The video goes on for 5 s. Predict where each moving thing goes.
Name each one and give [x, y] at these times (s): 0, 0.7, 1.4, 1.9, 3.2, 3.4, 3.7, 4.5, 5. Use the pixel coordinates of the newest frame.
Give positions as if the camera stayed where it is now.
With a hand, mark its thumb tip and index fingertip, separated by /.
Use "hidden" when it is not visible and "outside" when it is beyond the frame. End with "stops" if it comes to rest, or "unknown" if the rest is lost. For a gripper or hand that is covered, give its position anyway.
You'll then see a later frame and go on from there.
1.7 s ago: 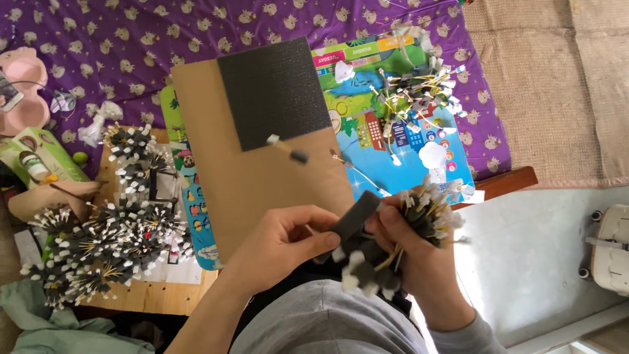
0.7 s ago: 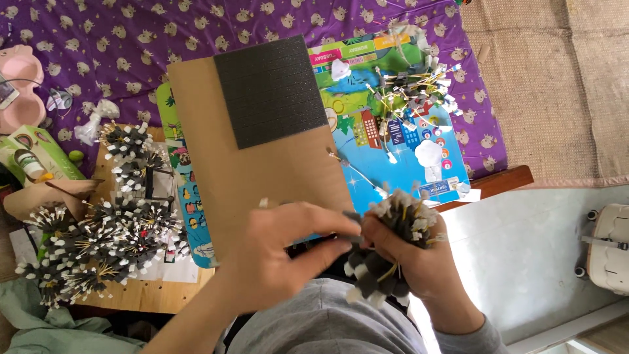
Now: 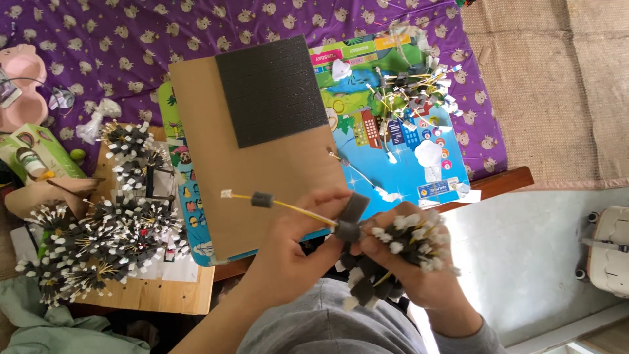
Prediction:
bundle of foam-wrapped wires: [398, 256] [389, 256] [366, 244] [313, 232] [353, 194] [393, 178] [393, 174] [375, 173] [352, 202]
yellow wire with white connectors: [293, 208] [287, 238] hidden hidden hidden hidden hidden hidden hidden
yellow rubber band: hidden hidden hidden hidden hidden hidden hidden [343, 168] [322, 182]
left hand: [338, 234]/[363, 217] [352, 252]/[358, 215] [345, 278]/[329, 287] [330, 219]/[328, 216] [366, 163]/[359, 163] [344, 131]/[336, 124] [338, 127]/[335, 131] [354, 148]/[350, 150] [318, 160]/[298, 156]
right hand: [365, 240]/[372, 234] [365, 223]/[364, 230] [348, 220]/[345, 188] [305, 240]/[350, 175] [363, 200]/[352, 206] [397, 177]/[386, 187] [395, 175]/[385, 182] [380, 160]/[367, 171] [363, 210]/[359, 221]

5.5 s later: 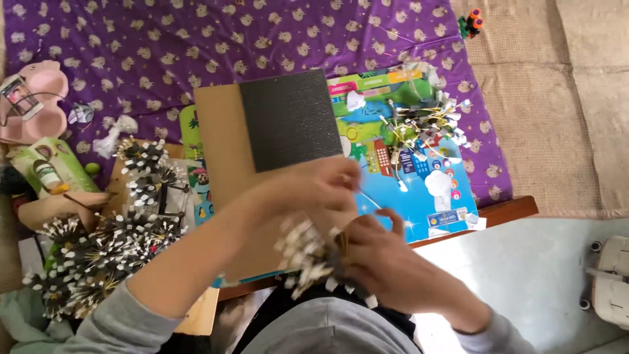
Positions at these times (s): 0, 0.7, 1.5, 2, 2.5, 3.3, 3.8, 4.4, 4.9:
bundle of foam-wrapped wires: [322, 256] [346, 228] [281, 275] [344, 212] [343, 210] [125, 217] hidden hidden hidden
brown backing sheet with black foam: [275, 177] [275, 177] [275, 177] [275, 177] [275, 177] [275, 177] [214, 147] [163, 201] [286, 154]
yellow wire with white connectors: [370, 200] [370, 200] [370, 200] [370, 200] [358, 195] [348, 190] [408, 187] [395, 192] [365, 194]
yellow rubber band: [342, 239] [353, 225] [353, 216] [353, 210] [349, 206] hidden hidden hidden hidden
left hand: [348, 203]/[355, 197] [325, 236]/[326, 243] [371, 223]/[370, 209] [306, 184]/[274, 155] [320, 206]/[309, 188] [152, 218]/[123, 207] [168, 161]/[156, 149] [226, 145]/[221, 150] [256, 167]/[254, 143]
right hand: [344, 267]/[347, 278] [354, 234]/[351, 241] [365, 218]/[369, 221] [344, 209]/[338, 225] [340, 212]/[334, 218] [354, 200]/[359, 197] [401, 190]/[401, 191] [391, 207]/[385, 192] [372, 218]/[370, 195]

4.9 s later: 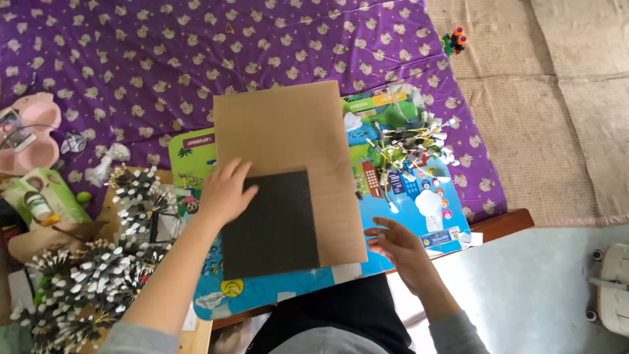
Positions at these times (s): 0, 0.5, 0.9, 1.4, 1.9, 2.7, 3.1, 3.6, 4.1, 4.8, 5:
brown backing sheet with black foam: [289, 179] [291, 196] stops
yellow wire with white connectors: [369, 216] [295, 207] [296, 200] [291, 223] [303, 254] [287, 212] [283, 218] [279, 228] [280, 246] [285, 285] [311, 245]
black foam strip: hidden hidden [232, 206] [263, 265] [278, 235] [300, 256] [313, 242] [314, 247] [319, 279] [310, 253] [316, 260]
left hand: [260, 190]/[258, 166] [268, 219]/[264, 202] [229, 203]/[230, 195] [272, 239]/[273, 227] [267, 227]/[271, 227] [306, 251]/[302, 254] [313, 251]/[309, 253] [317, 258]/[317, 247] [291, 257]/[325, 268] [309, 254]/[298, 211] [317, 271]/[320, 262]
right hand: [375, 242]/[374, 218] [311, 225]/[309, 217] [313, 218]/[311, 213] [315, 219]/[307, 212] [316, 271]/[329, 265] [328, 246]/[317, 235] [326, 252]/[322, 247] [329, 255]/[329, 253] [342, 259]/[340, 256] [331, 270]/[340, 274] [340, 251]/[350, 258]

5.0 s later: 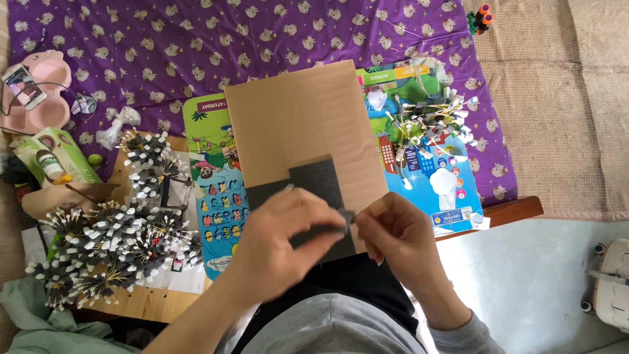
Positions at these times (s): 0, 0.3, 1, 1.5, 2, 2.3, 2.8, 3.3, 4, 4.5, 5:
yellow wire with white connectors: [329, 211] [307, 194] [295, 220] [334, 218] [329, 219] [325, 226] [408, 182] [394, 218] [410, 234] [407, 232] [407, 243]
black foam strip: [339, 221] [351, 212] [340, 224] [348, 247] hidden hidden hidden [373, 240] [375, 253] [377, 263] [387, 273]
yellow wire with white connectors: hidden hidden hidden hidden hidden hidden [403, 159] [329, 171] [339, 190] [326, 200] [324, 259]
black foam strip: hidden hidden hidden hidden hidden [265, 184] [230, 169] [346, 190] [351, 212] [354, 215] [338, 226]
left hand: [339, 233]/[343, 224] [334, 228]/[346, 218] [337, 241]/[327, 182] [357, 262]/[361, 255] [288, 192]/[285, 177] [274, 178]/[275, 180] [228, 175]/[230, 157] [348, 198]/[344, 191] [361, 210]/[351, 207] [351, 226]/[355, 204] [314, 183]/[339, 196]
right hand: [359, 218]/[369, 225] [373, 212]/[378, 218] [358, 225]/[358, 227] [339, 243]/[342, 207] [330, 217]/[324, 194] [325, 219]/[322, 195] [396, 182]/[404, 183] [363, 197]/[360, 194] [356, 218]/[358, 212] [381, 211]/[378, 208] [365, 242]/[369, 242]

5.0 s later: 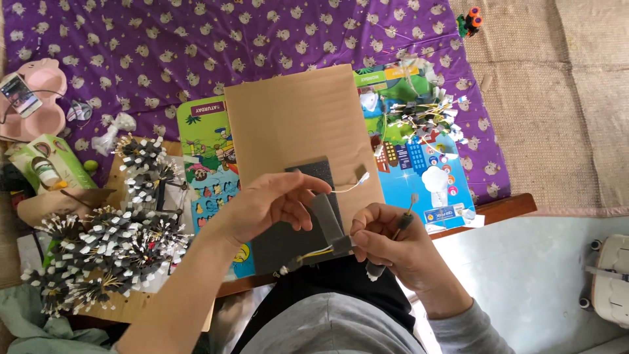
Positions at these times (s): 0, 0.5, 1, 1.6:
yellow wire with white connectors: [395, 236] [389, 225] [399, 229] [386, 233]
black foam strip: [375, 266] [375, 255] [366, 253] [358, 263]
yellow wire with white connectors: [314, 254] [320, 229] [310, 203] [292, 213]
black foam strip: [328, 221] [333, 212] [344, 203] [335, 211]
left hand: [304, 180]/[328, 193] [327, 210]/[336, 191] [337, 221]/[346, 198] [338, 230]/[338, 193]
right hand: [354, 236]/[358, 236] [351, 213]/[358, 218] [364, 210]/[364, 214] [355, 207]/[356, 214]

